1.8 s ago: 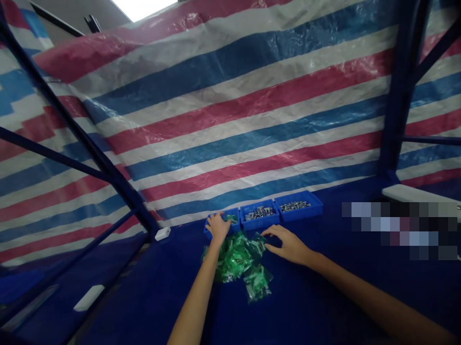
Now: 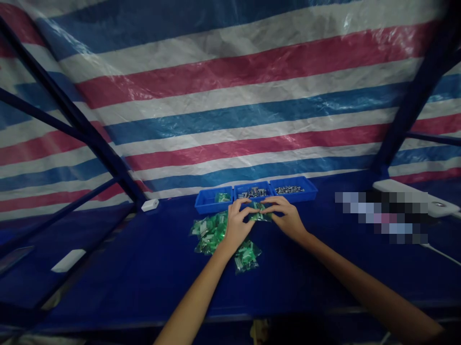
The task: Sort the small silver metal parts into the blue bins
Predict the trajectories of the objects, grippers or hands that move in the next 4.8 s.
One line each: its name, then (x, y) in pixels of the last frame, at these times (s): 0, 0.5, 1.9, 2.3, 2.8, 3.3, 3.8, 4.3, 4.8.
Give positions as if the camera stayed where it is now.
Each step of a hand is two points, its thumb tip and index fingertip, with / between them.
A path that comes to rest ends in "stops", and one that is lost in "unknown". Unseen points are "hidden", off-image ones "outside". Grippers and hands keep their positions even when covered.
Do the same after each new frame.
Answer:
small green bag of metal parts: (259, 213) (218, 192) (220, 200) hidden hidden hidden hidden hidden hidden
small green bag of metal parts: (247, 254) (247, 254) (247, 254) (247, 254) (247, 253) (247, 248) (250, 245) (258, 241) (259, 211)
left hand: (254, 216)/(258, 211) (218, 194)/(213, 189) (222, 199)/(222, 201) (219, 200)/(206, 198) (219, 199)/(209, 197) (219, 196)/(209, 191) (231, 202)/(229, 198) (239, 202)/(240, 203) (257, 215)/(253, 213)
right hand: (271, 211)/(261, 213) (260, 216)/(255, 208) (253, 235)/(250, 226) (252, 258)/(245, 239) (253, 254)/(249, 242) (252, 263)/(245, 236) (254, 246)/(254, 237) (260, 248)/(256, 234) (262, 213)/(261, 201)

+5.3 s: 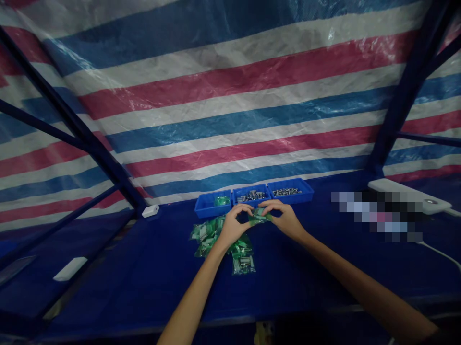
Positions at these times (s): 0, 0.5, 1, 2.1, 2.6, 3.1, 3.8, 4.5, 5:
small green bag of metal parts: (259, 216) (202, 196) hidden hidden hidden hidden hidden hidden hidden
small green bag of metal parts: (243, 264) (243, 264) (243, 264) (243, 237) (246, 213) (251, 211) (199, 191) hidden hidden
left hand: (258, 221)/(253, 217) (199, 193)/(195, 193) (207, 196)/(205, 193) (241, 211)/(245, 219) (246, 213)/(247, 227) (247, 214)/(248, 211) (198, 195)/(196, 195) (204, 202)/(199, 194) (213, 205)/(214, 209)
right hand: (262, 214)/(262, 215) (258, 215)/(255, 209) (257, 220)/(253, 217) (251, 233)/(254, 240) (255, 226)/(249, 214) (260, 216)/(257, 211) (259, 217)/(256, 210) (256, 225)/(252, 220) (253, 238)/(248, 235)

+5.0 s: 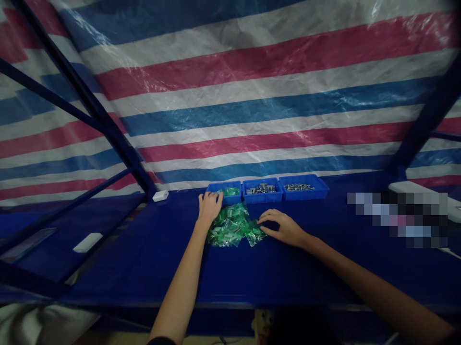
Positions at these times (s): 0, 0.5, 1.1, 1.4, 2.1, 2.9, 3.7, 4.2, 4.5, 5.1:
small green bag of metal parts: (254, 234) (254, 234) (254, 234) (255, 233) (268, 210) (259, 203) hidden hidden hidden hidden
pile of green plastic bags: (230, 226) (230, 226) (230, 226) (230, 226) (230, 226) (230, 226) (230, 226) (230, 226) (230, 226) (243, 232)
left hand: (222, 194)/(223, 198) (221, 192)/(222, 194) (222, 195)/(222, 197) (223, 193)/(222, 196) (263, 211)/(258, 211) (251, 200)/(248, 202) (213, 192)/(211, 184) (228, 194)/(223, 190) (229, 197)/(224, 200) (257, 241)/(246, 216)
right hand: (263, 229)/(258, 225) (262, 232)/(256, 223) (262, 230)/(257, 225) (259, 241)/(254, 219) (266, 216)/(267, 207) (268, 210)/(267, 204) (266, 217)/(262, 213) (263, 225)/(258, 224) (261, 229)/(256, 225) (260, 227)/(255, 216)

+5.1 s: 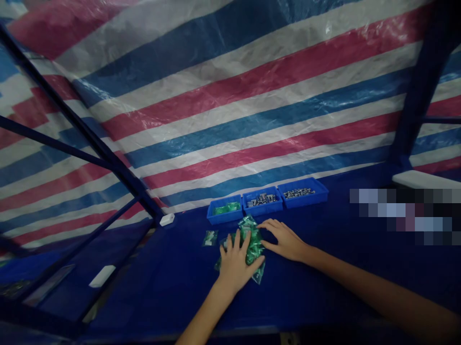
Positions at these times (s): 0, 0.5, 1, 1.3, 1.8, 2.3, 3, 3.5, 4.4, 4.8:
small green bag of metal parts: hidden hidden hidden (274, 229) (261, 213) (268, 220) (215, 204) hidden hidden hidden
pile of green plastic bags: (244, 249) (252, 248) (254, 249) (264, 251) stops
left hand: (262, 256)/(249, 231) (239, 241)/(219, 233) (253, 249)/(242, 232) (269, 252)/(255, 233) (261, 222)/(254, 216) (265, 219)/(266, 219) (214, 204)/(215, 202) (214, 210)/(219, 206) (268, 235)/(265, 229) (265, 228)/(264, 226)
right hand: (263, 241)/(257, 230) (265, 238)/(261, 222) (265, 237)/(263, 229) (267, 226)/(271, 230) (271, 215)/(269, 214) (275, 217)/(274, 218) (271, 219)/(269, 214) (270, 220)/(267, 218) (274, 226)/(274, 219) (279, 226)/(276, 210)

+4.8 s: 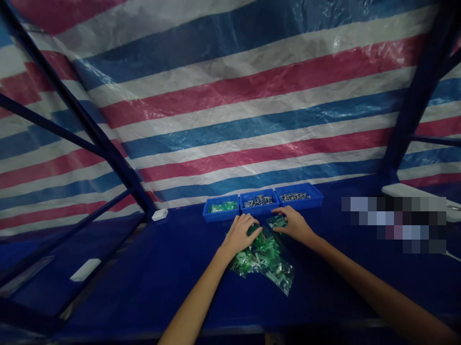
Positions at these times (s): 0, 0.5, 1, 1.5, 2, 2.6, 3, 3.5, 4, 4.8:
small green bag of metal parts: (277, 221) (261, 221) (265, 221) (215, 200) (210, 203) hidden hidden hidden hidden hidden
small green bag of metal parts: hidden hidden hidden hidden hidden hidden hidden (269, 245) (273, 238) (262, 222)
left hand: (261, 229)/(260, 227) (262, 225)/(258, 221) (258, 228)/(262, 225) (215, 204)/(211, 201) (208, 207)/(205, 198) (222, 210)/(222, 203) (224, 210)/(222, 206) (222, 210)/(220, 206) (258, 227)/(259, 221) (260, 223)/(258, 222)
right hand: (275, 228)/(272, 212) (269, 224)/(264, 208) (274, 219)/(269, 220) (270, 218)/(268, 210) (273, 216)/(269, 211) (267, 229)/(263, 226) (266, 237)/(266, 225) (271, 249)/(275, 241) (270, 234)/(269, 221) (264, 228)/(263, 220)

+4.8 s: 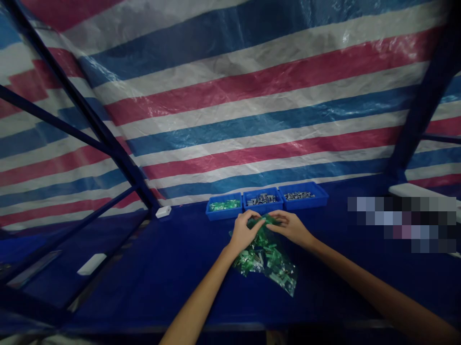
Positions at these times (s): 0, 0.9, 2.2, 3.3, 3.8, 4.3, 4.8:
small green bag of metal parts: hidden hidden hidden hidden hidden (280, 219) (283, 203)
pile of green plastic bags: (264, 258) (264, 258) (264, 258) (257, 241) (270, 244) (284, 247) (286, 243)
left hand: (264, 221)/(261, 220) (263, 224)/(264, 222) (213, 207)/(207, 198) (254, 222)/(255, 222) (257, 223)/(256, 222) (262, 222)/(260, 223) (279, 216)/(277, 215)
right hand: (268, 226)/(267, 218) (275, 219)/(273, 223) (273, 218)/(270, 212) (273, 243)/(265, 222) (279, 225)/(273, 211) (280, 221)/(277, 206) (281, 204)/(280, 199)

